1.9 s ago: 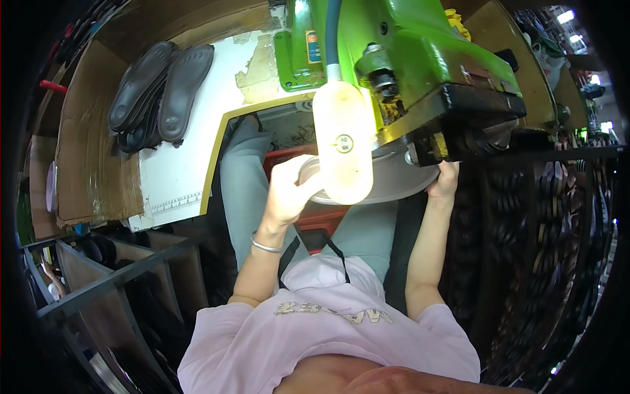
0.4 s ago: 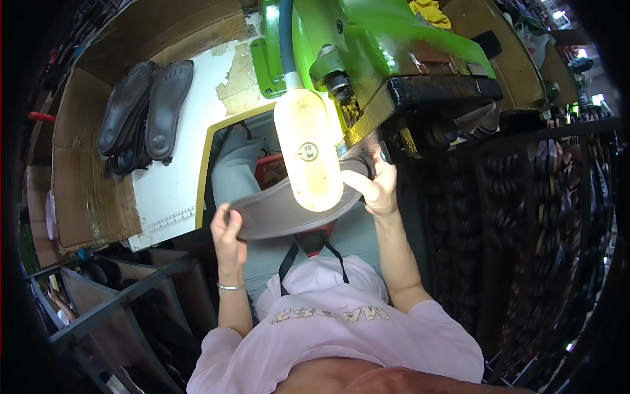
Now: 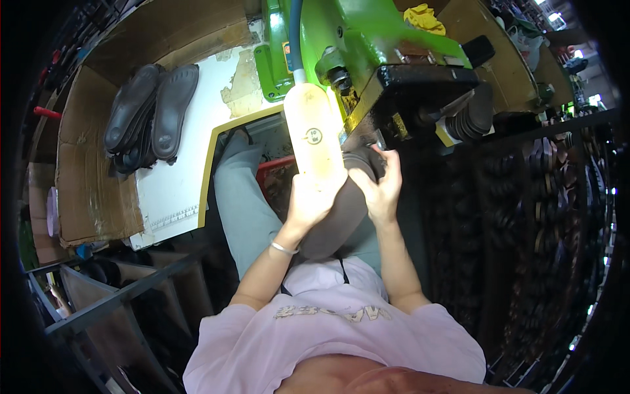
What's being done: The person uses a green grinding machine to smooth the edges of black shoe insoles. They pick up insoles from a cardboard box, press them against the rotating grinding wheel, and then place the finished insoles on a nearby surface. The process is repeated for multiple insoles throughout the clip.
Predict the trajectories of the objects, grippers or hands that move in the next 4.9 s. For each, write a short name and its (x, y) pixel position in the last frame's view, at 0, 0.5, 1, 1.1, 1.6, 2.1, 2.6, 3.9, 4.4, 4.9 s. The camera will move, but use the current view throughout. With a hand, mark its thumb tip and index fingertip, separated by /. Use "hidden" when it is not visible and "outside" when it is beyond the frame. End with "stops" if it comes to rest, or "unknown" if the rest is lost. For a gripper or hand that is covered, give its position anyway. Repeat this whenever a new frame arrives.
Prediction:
dark shoe insole: (341, 205) (369, 200) (325, 186) (315, 190) (372, 175) (316, 194) (333, 211) hidden hidden hidden
dark shoe insole: (173, 109) (173, 109) (173, 109) (173, 109) (173, 109) (173, 109) (173, 109) (338, 214) (359, 207) (367, 180)
left hand: (342, 184)/(340, 170) (322, 183)/(317, 171) (277, 194)/(269, 179) (264, 199)/(256, 183) (323, 180)/(320, 172) (261, 185)/(261, 178) (325, 254)/(321, 243) (320, 214)/(306, 178) (352, 182)/(350, 176) (320, 184)/(313, 163)
right hand: (353, 173)/(369, 150) (410, 237)/(407, 225) (390, 163)/(385, 151) (376, 166)/(373, 153) (434, 161)/(431, 154) (379, 165)/(378, 158) (337, 177)/(352, 149) (369, 246)/(368, 226) (364, 255)/(367, 228) (423, 167)/(424, 150)

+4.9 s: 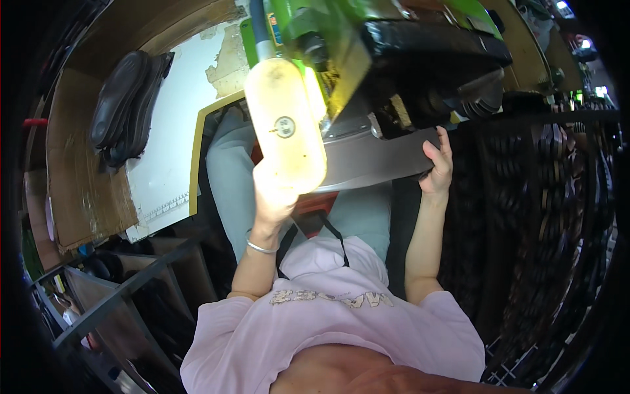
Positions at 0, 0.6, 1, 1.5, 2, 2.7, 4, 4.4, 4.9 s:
dark shoe insole: (364, 161) (326, 187) (349, 189) (378, 159) (292, 176) (362, 180) hidden hidden hidden
dark shoe insole: (118, 98) (118, 98) (118, 98) (118, 98) (118, 98) (118, 98) (238, 201) (365, 188) (385, 176)
left hand: (312, 167)/(303, 144) (309, 205)/(307, 188) (324, 164)/(318, 152) (321, 155)/(313, 140) (232, 169)/(233, 155) (296, 205)/(291, 181) (219, 213)/(193, 189) (362, 168)/(358, 157) (345, 168)/(343, 155)
right hand: (426, 146)/(427, 127) (339, 148)/(348, 114) (362, 231)/(362, 212) (438, 119)/(434, 111) (366, 143)/(364, 125) (388, 142)/(401, 120) (350, 172)/(337, 160) (353, 229)/(355, 207) (431, 184)/(438, 159)

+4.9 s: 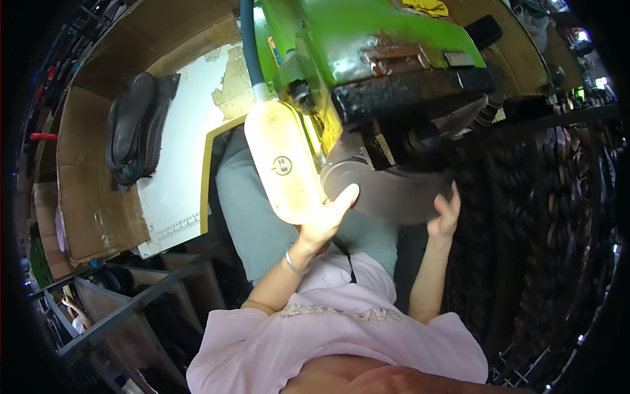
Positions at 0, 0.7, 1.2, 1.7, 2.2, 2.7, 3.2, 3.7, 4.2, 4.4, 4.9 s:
dark shoe insole: (389, 194) (313, 193) (326, 209) (359, 208) (357, 197) (352, 204) (340, 212) (379, 185) (368, 181) (342, 187) (373, 182)
left hand: (349, 188)/(348, 175) (261, 193)/(259, 180) (310, 229)/(307, 209) (333, 178)/(331, 170) (327, 189)/(321, 171) (330, 188)/(325, 173) (283, 177)/(307, 181) (343, 175)/(339, 165) (304, 189)/(300, 182) (287, 196)/(283, 186) (320, 182)/(318, 175)
right hand: (436, 199)/(442, 173) (385, 155)/(386, 128) (338, 170)/(342, 143) (371, 258)/(372, 241) (386, 228)/(388, 216) (377, 232)/(378, 218) (380, 242)/(382, 230) (419, 211)/(421, 199) (430, 161)/(427, 148) (414, 150)/(413, 137) (444, 154)/(441, 145)

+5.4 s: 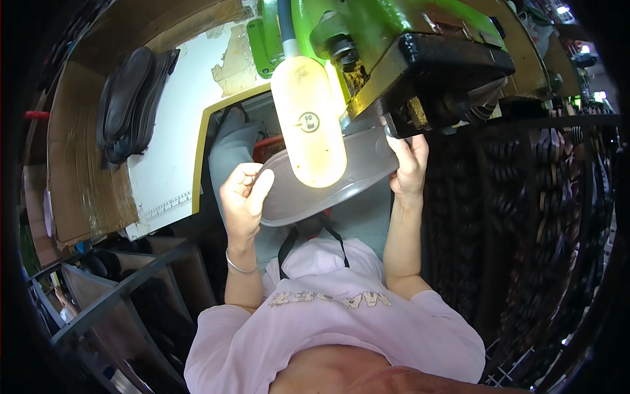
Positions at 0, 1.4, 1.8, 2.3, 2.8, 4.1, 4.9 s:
dark shoe insole: (330, 177) (374, 165) (327, 175) (343, 171) (316, 198) hidden hidden
left hand: (268, 174)/(265, 169) (329, 155)/(324, 137) (281, 169)/(276, 168) (310, 155)/(302, 150) (280, 204)/(273, 217) outside (129, 101)/(107, 100)
right hand: (391, 134)/(390, 123) (444, 137)/(440, 130) (391, 138)/(391, 129) (399, 133)/(399, 124) (339, 144)/(352, 122) (377, 91)/(377, 81) (392, 141)/(392, 138)

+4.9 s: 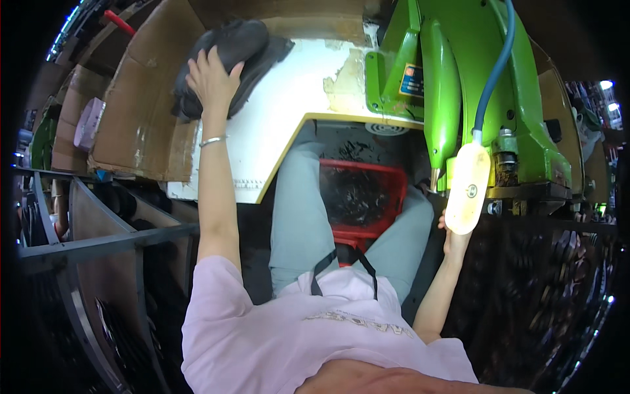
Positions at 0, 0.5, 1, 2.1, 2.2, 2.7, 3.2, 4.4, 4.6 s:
dark shoe insole: (226, 57) (371, 213) (427, 234) (402, 210) (395, 213) (411, 234) (432, 238) (442, 224) (417, 218)
left hand: (241, 64)/(218, 50) (323, 228)/(327, 195) (441, 219)/(440, 213) (358, 194)/(359, 187) (344, 198)/(344, 190) (414, 221)/(414, 208) (411, 210)/(412, 201) (403, 204)/(403, 193) (370, 195)/(369, 189)
right hand: (453, 207)/(453, 205) (428, 231)/(409, 218) (392, 275)/(404, 252) (452, 209)/(465, 184) (441, 210)/(455, 185) (427, 208)/(438, 190) (439, 282)/(442, 272) (489, 220)/(487, 210) (464, 207)/(462, 198)

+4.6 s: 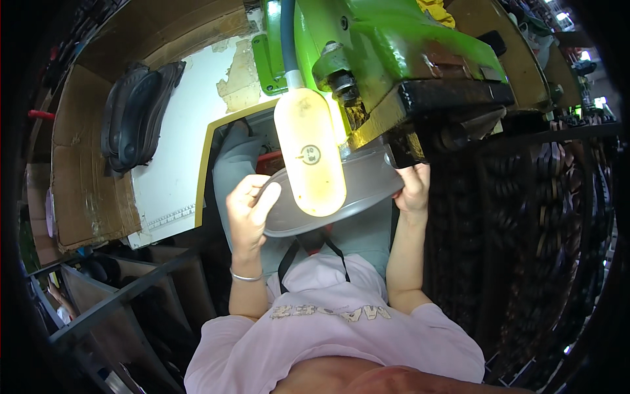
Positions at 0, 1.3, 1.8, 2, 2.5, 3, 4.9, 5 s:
dark shoe insole: (333, 193) (465, 120) (493, 75) (493, 80) hidden hidden hidden hidden
dark shoe insole: (139, 117) (139, 117) (139, 117) (139, 117) (139, 117) (145, 129) (353, 207) (354, 209)
left hand: (276, 187)/(274, 181) (447, 164)/(439, 136) (460, 81)/(448, 61) (463, 83)/(452, 65) (307, 147)/(300, 143) (174, 162)/(148, 152) (361, 176)/(357, 171) (357, 177)/(355, 169)
right hand: (396, 159)/(392, 149) (458, 180)/(460, 171) (475, 110)/(477, 108) (489, 118)/(491, 114) (458, 157)/(461, 148) (325, 195)/(324, 182) (333, 253)/(331, 230) (332, 255)/(330, 231)

